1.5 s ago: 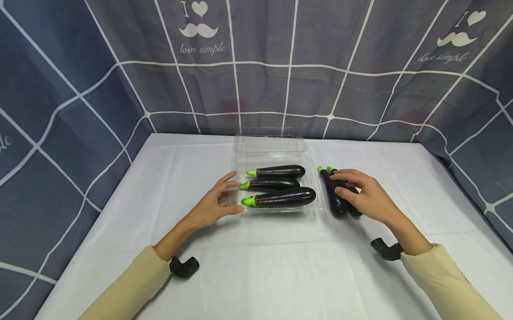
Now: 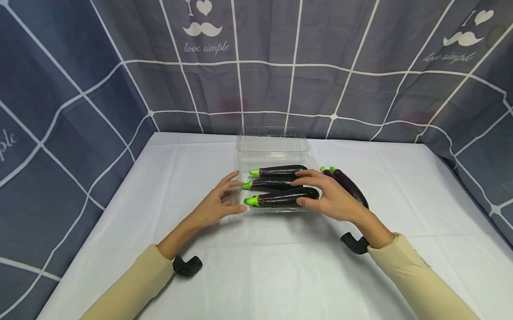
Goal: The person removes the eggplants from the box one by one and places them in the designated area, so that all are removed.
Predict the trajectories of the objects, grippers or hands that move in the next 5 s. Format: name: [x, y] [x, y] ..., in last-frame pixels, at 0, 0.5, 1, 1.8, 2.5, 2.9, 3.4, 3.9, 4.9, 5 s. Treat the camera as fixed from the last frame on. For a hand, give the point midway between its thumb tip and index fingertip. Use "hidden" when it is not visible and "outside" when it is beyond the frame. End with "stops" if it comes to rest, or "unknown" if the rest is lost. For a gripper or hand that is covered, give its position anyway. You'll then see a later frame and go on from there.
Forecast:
dark purple eggplant with green stem: [284, 197] [281, 198] [279, 198] [281, 195] [289, 183] [297, 183] [305, 184] [311, 182] [325, 183] [326, 183]
right hand: [293, 195] [286, 197] [282, 202] [284, 200] [294, 193] [297, 193] [304, 192] [307, 189] [322, 190] [324, 189]

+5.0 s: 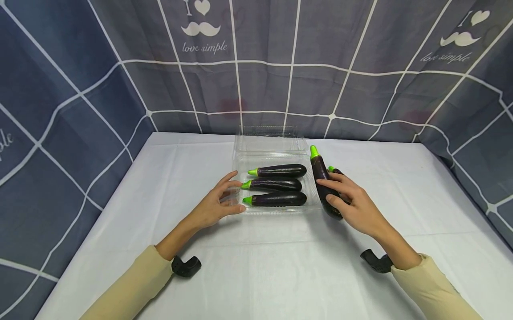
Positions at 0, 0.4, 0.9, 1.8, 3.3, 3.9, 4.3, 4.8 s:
dark purple eggplant with green stem: [325, 182] [330, 183] [341, 185] [353, 187] [370, 186] [368, 188] [363, 189] [364, 190]
right hand: [323, 189] [328, 190] [338, 192] [347, 193] [369, 186] [368, 188] [365, 186] [371, 189]

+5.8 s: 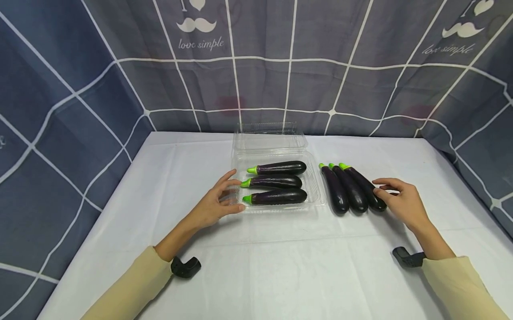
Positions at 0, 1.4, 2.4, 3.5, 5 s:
dark purple eggplant with green stem: [277, 197] [277, 197] [277, 197] [274, 196] [275, 180]
right hand: [376, 186] [337, 188] [281, 190] [272, 200] [275, 191]

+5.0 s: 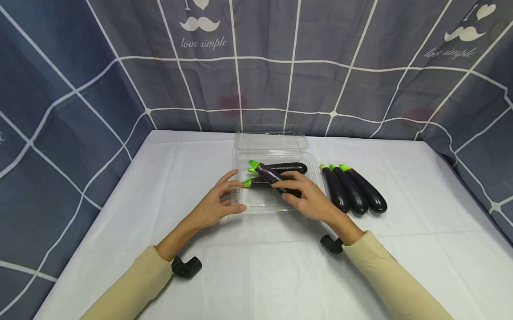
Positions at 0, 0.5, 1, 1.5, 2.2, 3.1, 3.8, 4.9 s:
dark purple eggplant with green stem: [277, 180] [284, 174] [283, 172] [290, 177] [308, 183] [339, 190] [365, 188] [382, 180]
right hand: [276, 192] [280, 182] [280, 178] [288, 182] [306, 190] [338, 197] [364, 194] [382, 182]

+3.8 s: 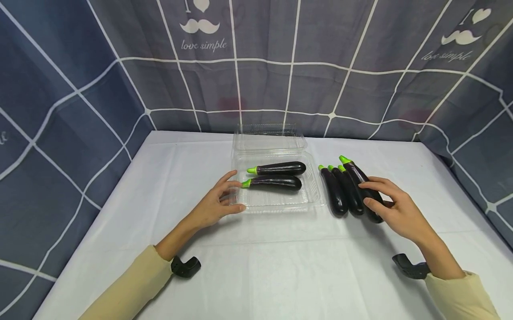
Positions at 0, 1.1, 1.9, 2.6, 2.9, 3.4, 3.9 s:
dark purple eggplant with green stem: [363, 188] [380, 181] [379, 184] [379, 187] stops
right hand: [362, 194] [380, 183] stops

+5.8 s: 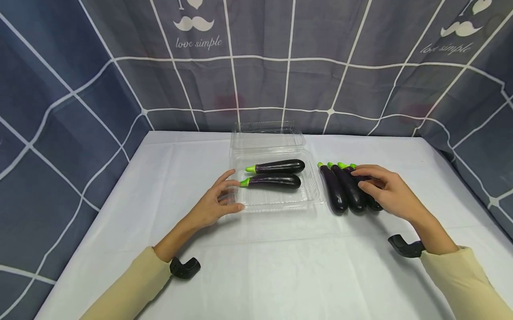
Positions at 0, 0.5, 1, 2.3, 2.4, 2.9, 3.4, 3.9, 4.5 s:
right hand: [356, 180] [338, 184] [307, 181] [271, 186] [270, 189] [269, 196] [270, 196] [271, 193] [269, 189]

